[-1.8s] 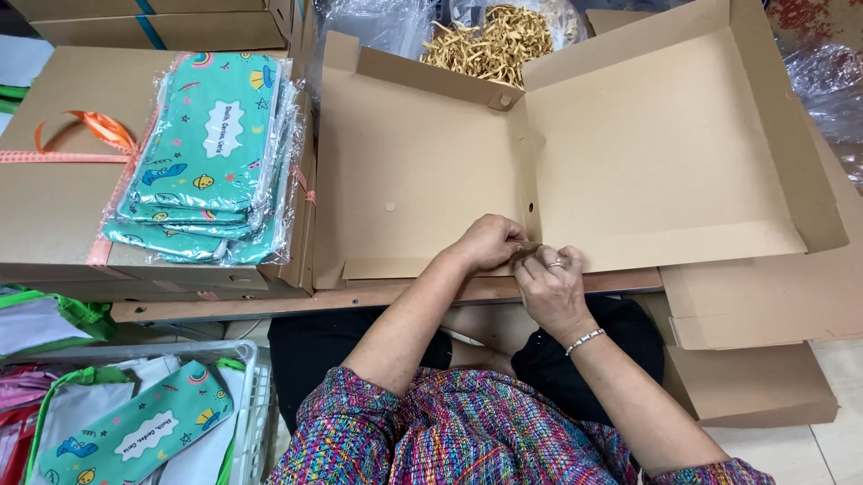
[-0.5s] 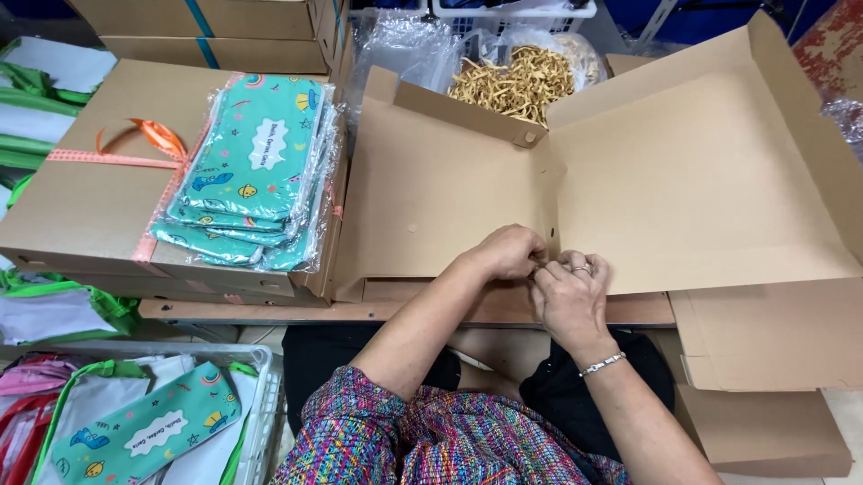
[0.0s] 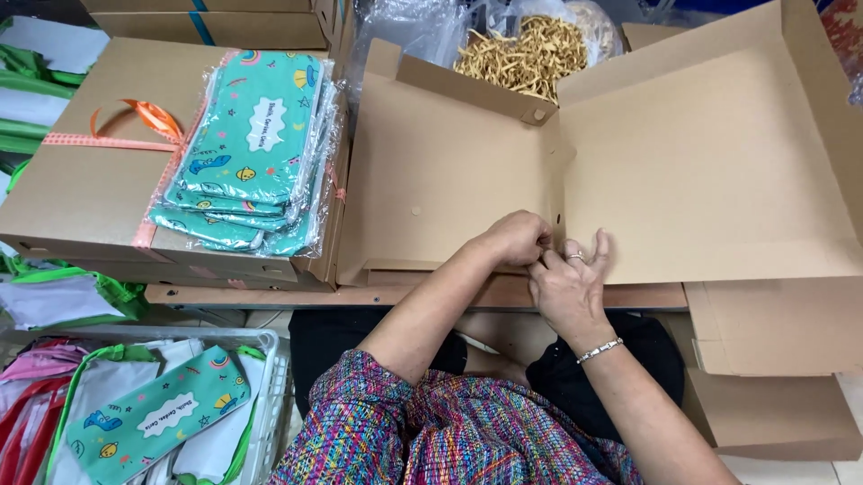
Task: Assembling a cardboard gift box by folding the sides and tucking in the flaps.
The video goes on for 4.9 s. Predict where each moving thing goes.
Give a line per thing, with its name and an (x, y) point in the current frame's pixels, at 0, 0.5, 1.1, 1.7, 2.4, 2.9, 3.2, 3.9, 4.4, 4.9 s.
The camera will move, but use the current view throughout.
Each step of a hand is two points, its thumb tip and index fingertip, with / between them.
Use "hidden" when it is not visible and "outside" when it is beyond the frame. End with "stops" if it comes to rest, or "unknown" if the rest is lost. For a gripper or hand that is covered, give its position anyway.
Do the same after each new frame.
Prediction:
left hand: (538, 254)/(544, 252) (545, 252)/(550, 251) (550, 238)/(553, 238) (542, 248)/(544, 247) (545, 230)/(543, 232) (545, 230)/(546, 236) (547, 231)/(550, 230) (541, 244)/(546, 248) (540, 250)/(549, 251) (538, 252)/(544, 253)
right hand: (535, 270)/(537, 268) (543, 262)/(543, 267) (550, 245)/(551, 247) (549, 255)/(557, 264) (563, 235)/(563, 245) (563, 233)/(563, 242) (565, 235)/(563, 245) (559, 243)/(560, 248) (565, 253)/(555, 251) (558, 255)/(552, 253)

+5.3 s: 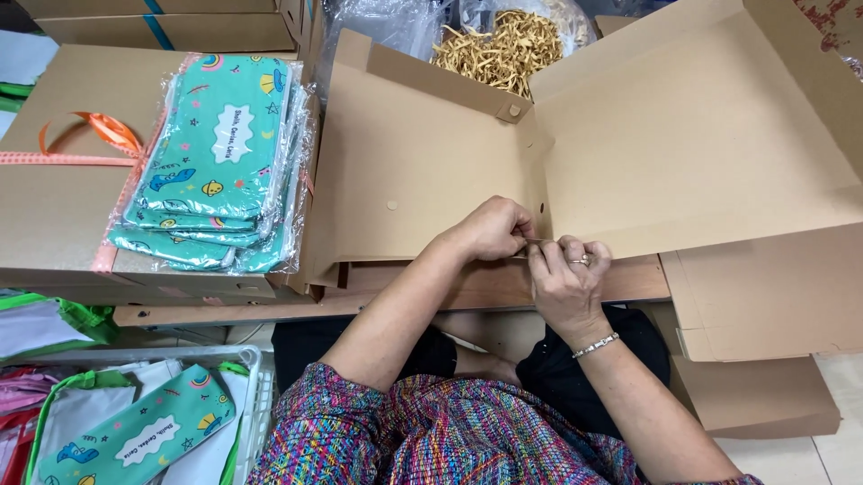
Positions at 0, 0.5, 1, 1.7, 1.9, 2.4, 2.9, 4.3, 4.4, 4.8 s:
right hand: (543, 253)/(531, 245) (539, 252)/(532, 249) (538, 259)/(531, 256) (539, 254)/(536, 252) (538, 251)/(535, 251) (532, 253)/(531, 253) (533, 252)/(533, 251) (533, 258)/(530, 256) (534, 259)/(530, 258) (530, 259)/(528, 267)

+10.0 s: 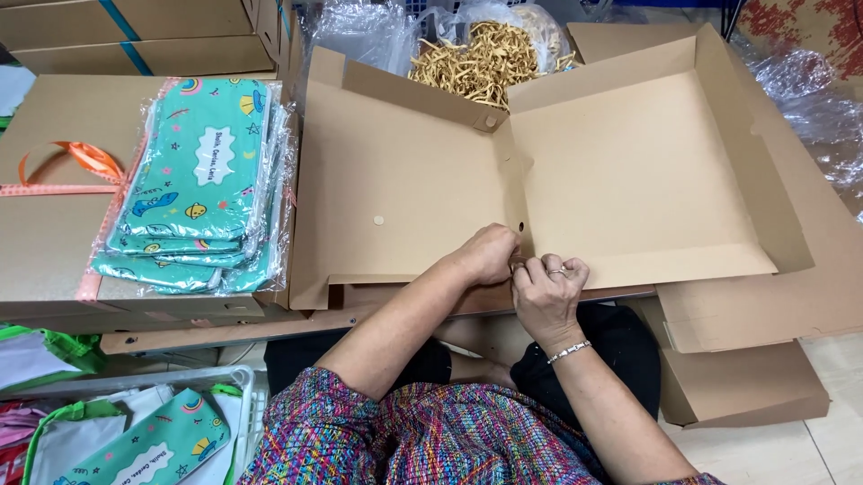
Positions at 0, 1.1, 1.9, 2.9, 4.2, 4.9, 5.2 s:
left hand: (502, 266)/(508, 264) (498, 267)/(510, 266) (518, 253)/(542, 247) (507, 262)/(522, 259) (509, 267)/(519, 267) (503, 274)/(519, 273) (502, 277)/(515, 276)
right hand: (520, 266)/(520, 273) (522, 272)/(518, 268) (531, 254)/(529, 254) (528, 263)/(522, 260) (529, 276)/(521, 271) stops

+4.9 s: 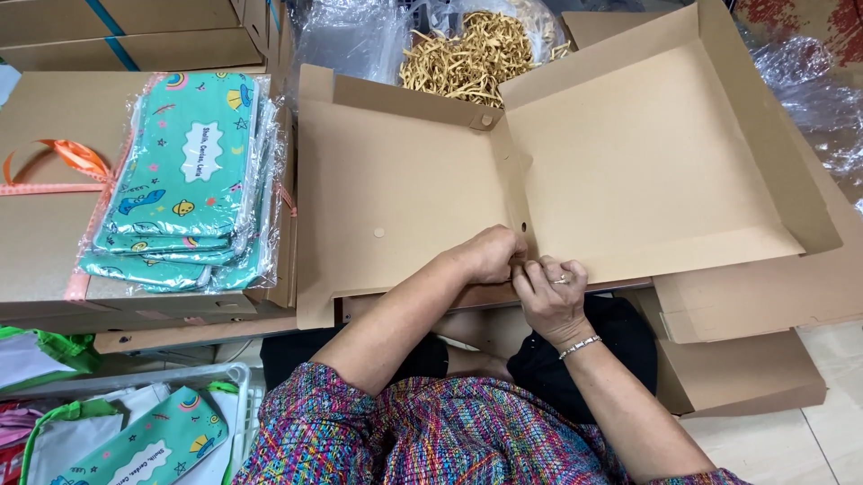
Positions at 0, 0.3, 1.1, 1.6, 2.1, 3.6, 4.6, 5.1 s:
left hand: (502, 270)/(518, 269) (501, 273)/(514, 272) (503, 267)/(508, 265) (507, 262)/(519, 260) (511, 256)/(530, 252) (503, 263)/(509, 262) (505, 254)/(515, 253) (506, 255)/(516, 253)
right hand: (525, 271)/(516, 268) (523, 271)/(518, 270) (517, 281)/(524, 286) (530, 269)/(528, 271) (537, 257)/(533, 256) (528, 258)/(526, 252) (533, 253)/(527, 253) (531, 251)/(527, 254)

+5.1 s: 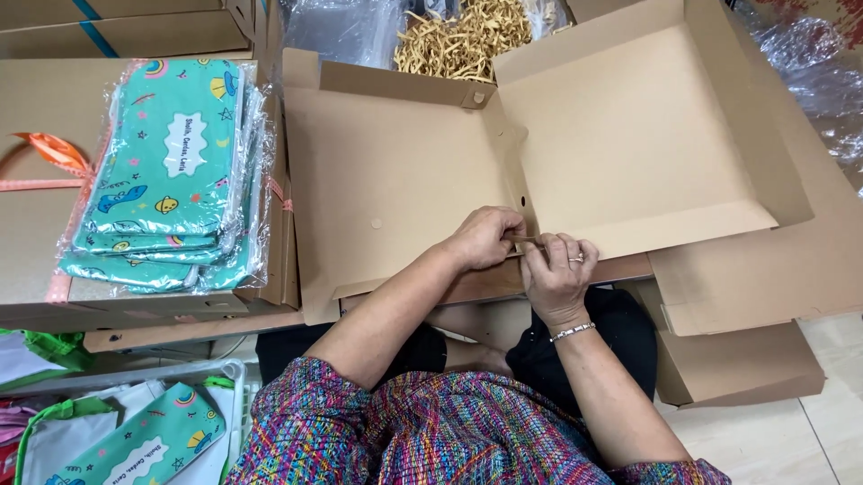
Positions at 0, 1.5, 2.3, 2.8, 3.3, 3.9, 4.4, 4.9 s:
left hand: (504, 246)/(515, 244) (509, 249)/(516, 249) (509, 244)/(519, 246) (507, 246)/(516, 247) (520, 244)/(519, 245) (517, 248)/(516, 251) (514, 249)/(509, 256) (521, 263)/(516, 265)
right hand: (529, 241)/(525, 245) (517, 253)/(521, 265) (520, 253)/(527, 267) (521, 255)/(527, 267) (522, 255)/(525, 265) (519, 259)/(521, 270) (520, 262)/(525, 271) (518, 267)/(522, 277)

